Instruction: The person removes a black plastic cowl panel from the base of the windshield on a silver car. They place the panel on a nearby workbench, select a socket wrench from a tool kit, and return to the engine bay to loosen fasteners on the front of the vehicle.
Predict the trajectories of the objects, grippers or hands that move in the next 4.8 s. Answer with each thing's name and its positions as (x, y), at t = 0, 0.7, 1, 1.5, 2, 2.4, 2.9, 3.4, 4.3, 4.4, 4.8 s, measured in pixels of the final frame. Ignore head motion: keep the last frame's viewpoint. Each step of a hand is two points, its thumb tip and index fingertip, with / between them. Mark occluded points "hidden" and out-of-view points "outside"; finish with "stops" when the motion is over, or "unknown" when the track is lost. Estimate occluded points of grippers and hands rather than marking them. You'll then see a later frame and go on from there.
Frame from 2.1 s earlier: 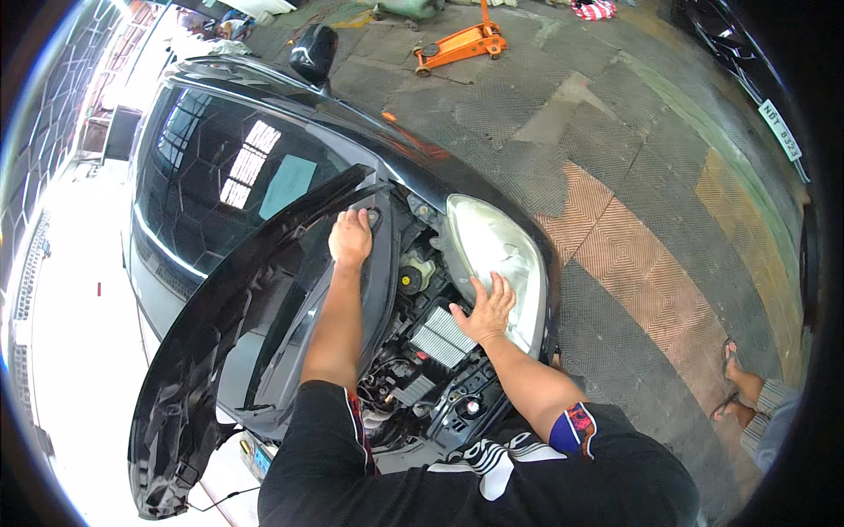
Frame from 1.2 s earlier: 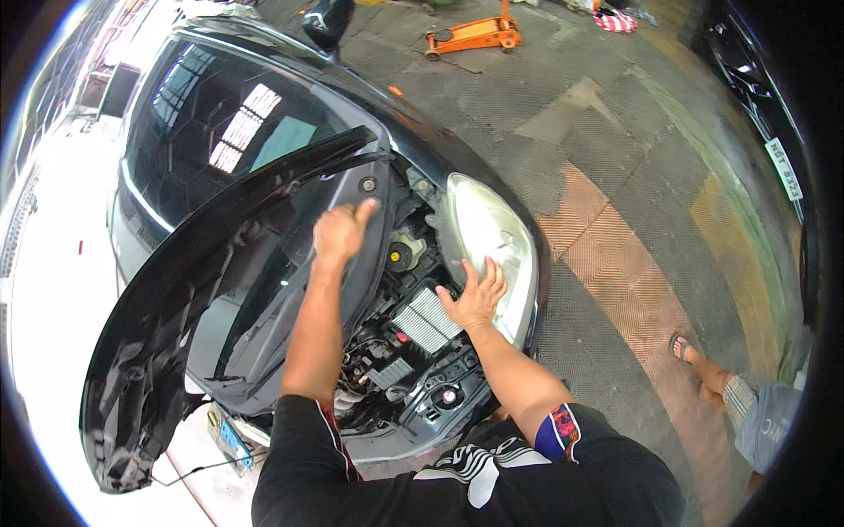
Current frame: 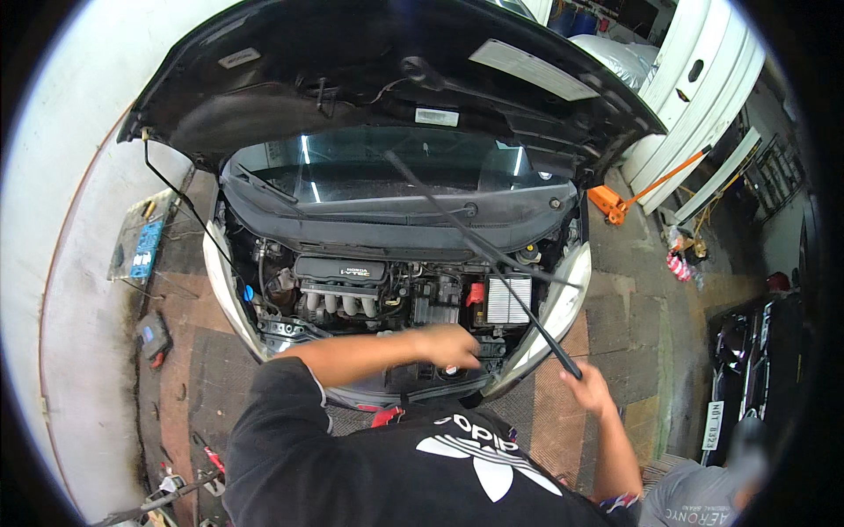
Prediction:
long black wiper arm with blade: (494, 267) (555, 456) (561, 468) (554, 480) (420, 431) (281, 408) (161, 348) (93, 311) (115, 242) (117, 239) (126, 243)
curved black wiper arm with short blade: (346, 211) (339, 204) (358, 247) (404, 462) outside (209, 516) (124, 429) (83, 326) (100, 253) (102, 251) (113, 251)
left hand: (474, 365)/(467, 359) (445, 217)/(429, 207) (497, 273)/(476, 258) (548, 496)/(533, 478) (365, 523)/(349, 511) (258, 504)/(254, 494) (170, 439)/(165, 435) (108, 349)/(102, 339) (111, 274)/(111, 275) (114, 276)/(113, 277) (124, 280)/(126, 280)
right hand: (563, 376)/(572, 379) (638, 514)/(640, 520) (721, 488)/(720, 493) (559, 505)/(565, 506) (475, 510)/(485, 510) (358, 484)/(371, 482) (197, 396)/(200, 391) (101, 332)/(107, 329) (118, 262)/(120, 261) (120, 262)/(122, 261) (127, 267)/(132, 265)

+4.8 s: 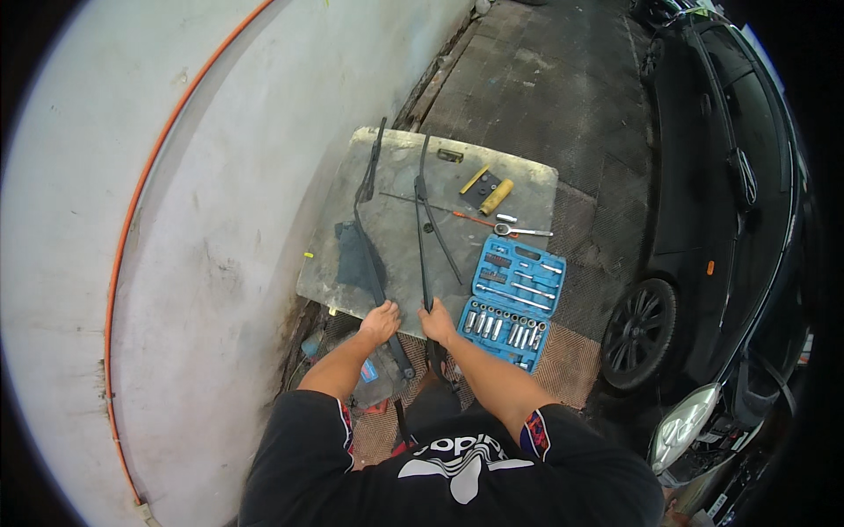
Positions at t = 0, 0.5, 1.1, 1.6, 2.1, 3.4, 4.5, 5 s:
long black wiper arm with blade: (425, 250) (411, 242) (405, 241) (413, 228) stops
curved black wiper arm with short blade: (368, 257) (361, 246) (364, 244) (385, 228) stops
left hand: (391, 326)/(390, 321) (384, 317)/(382, 300) (401, 338)/(392, 340) (401, 374)/(394, 368) (504, 404)/(496, 391) (641, 464)/(637, 456) (701, 408)/(710, 371) (702, 410)/(710, 372)
right hand: (421, 310)/(428, 303) (403, 292)/(417, 282) (404, 305)/(414, 292) (558, 419)/(564, 418) (472, 522)/(470, 522) outside (714, 397)/(709, 395) (709, 379)/(707, 379)

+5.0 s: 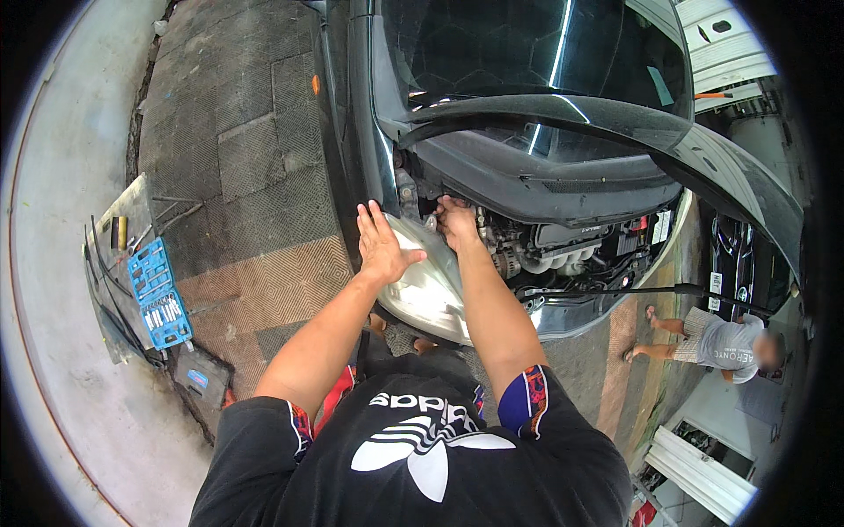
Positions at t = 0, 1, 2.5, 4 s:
left hand: (421, 257)/(369, 203) (421, 259)/(366, 205) (411, 235)/(365, 191) (628, 296)/(618, 289)
right hand: (445, 197)/(441, 200) (430, 196)/(427, 197) (508, 419)/(506, 421) (613, 396)/(611, 398)

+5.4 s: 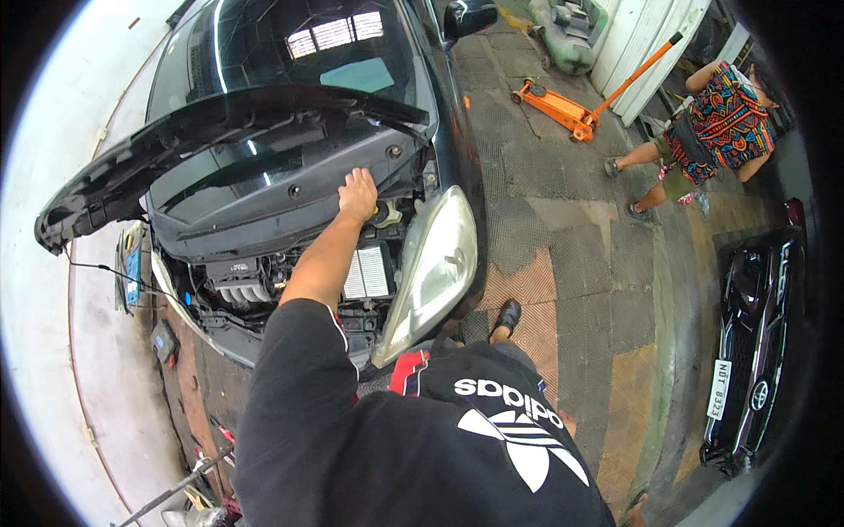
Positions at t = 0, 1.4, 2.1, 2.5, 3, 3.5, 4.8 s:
black plastic cowl panel: (283, 208) (280, 242) (280, 237) (273, 223) stops
left hand: (368, 191)/(362, 179) (345, 247)/(339, 233) (358, 240)/(353, 230) (402, 339)/(372, 316) (434, 508)/(435, 510) (348, 490)/(350, 489) (179, 372)/(181, 370)
right hand: (561, 411)/(557, 413) (568, 338)/(567, 342) (579, 340)/(579, 346) (569, 298)/(569, 306) (442, 338)/(446, 329) (317, 375)/(323, 368) (217, 306)/(237, 305)

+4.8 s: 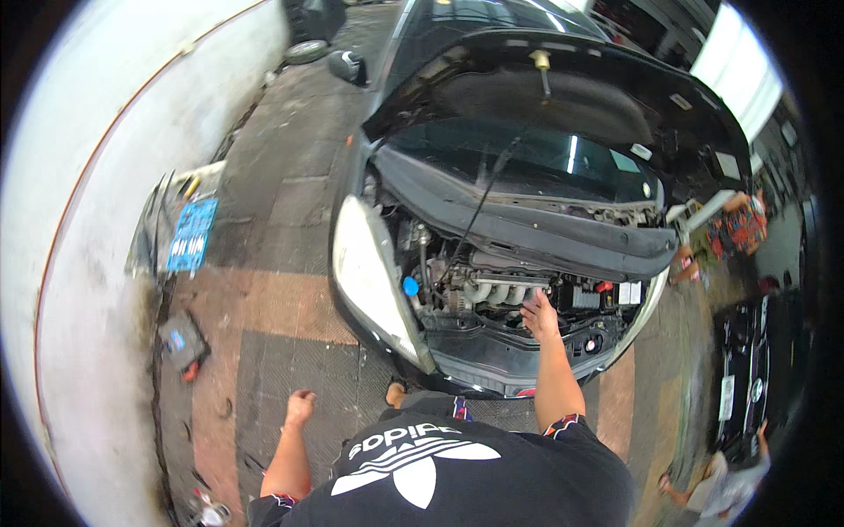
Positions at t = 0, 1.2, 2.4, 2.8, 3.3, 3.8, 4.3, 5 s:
black plastic cowl panel: (521, 227) (506, 249) (515, 253) (506, 269) (503, 270) (512, 278) (517, 290) (505, 303)
left hand: (314, 395)/(309, 392) (392, 200)/(401, 200) (412, 211)/(422, 216) (410, 215)/(420, 222) (409, 224)/(418, 234) (399, 227)/(405, 237) (410, 231)/(408, 218) (407, 225)/(398, 217)
right hand: (539, 290)/(530, 297) (557, 248)/(545, 248) (570, 254)/(558, 252) (565, 279)/(556, 276) (561, 280)/(550, 281) (571, 284)/(561, 281) (574, 299)/(563, 297) (557, 322)/(547, 316)

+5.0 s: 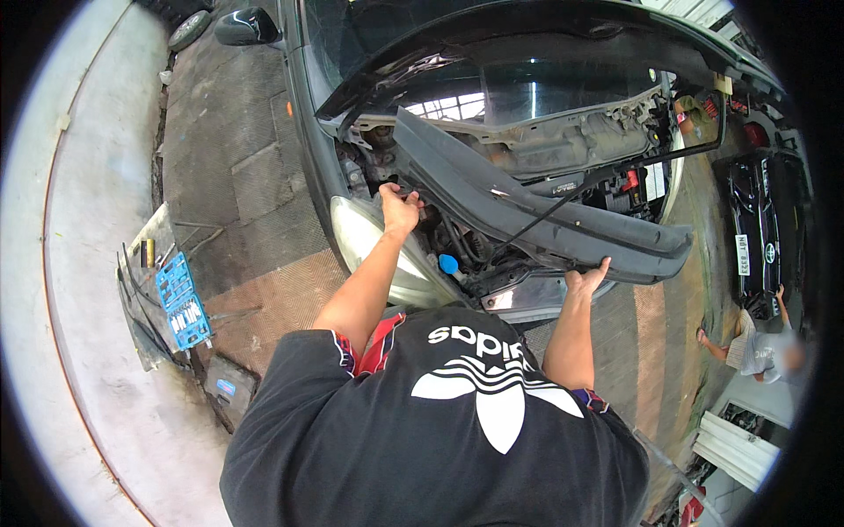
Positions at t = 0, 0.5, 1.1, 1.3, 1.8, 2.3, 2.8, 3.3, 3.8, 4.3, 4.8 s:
black plastic cowl panel: (534, 221) (531, 219) (525, 218) (523, 217) (523, 218) (523, 216) (528, 209) (526, 211) (530, 214) (536, 188) (541, 186)
left hand: (415, 194)/(399, 188) (413, 194)/(408, 188) (407, 189)/(409, 199) (402, 187)/(406, 197) (406, 193)/(409, 196) (409, 200)/(414, 194) (418, 196)/(418, 192) (413, 196)/(412, 192) (423, 207)/(417, 196) (428, 199)/(424, 190) (426, 196)/(419, 180)
right hand: (608, 257)/(594, 245) (606, 255)/(592, 242) (601, 256)/(585, 244) (597, 256)/(583, 244) (599, 258)/(585, 246) (601, 258)/(587, 245) (600, 260)/(586, 245) (597, 264)/(582, 248) (622, 258)/(606, 245) (625, 203)/(612, 208) (608, 180)/(599, 193)

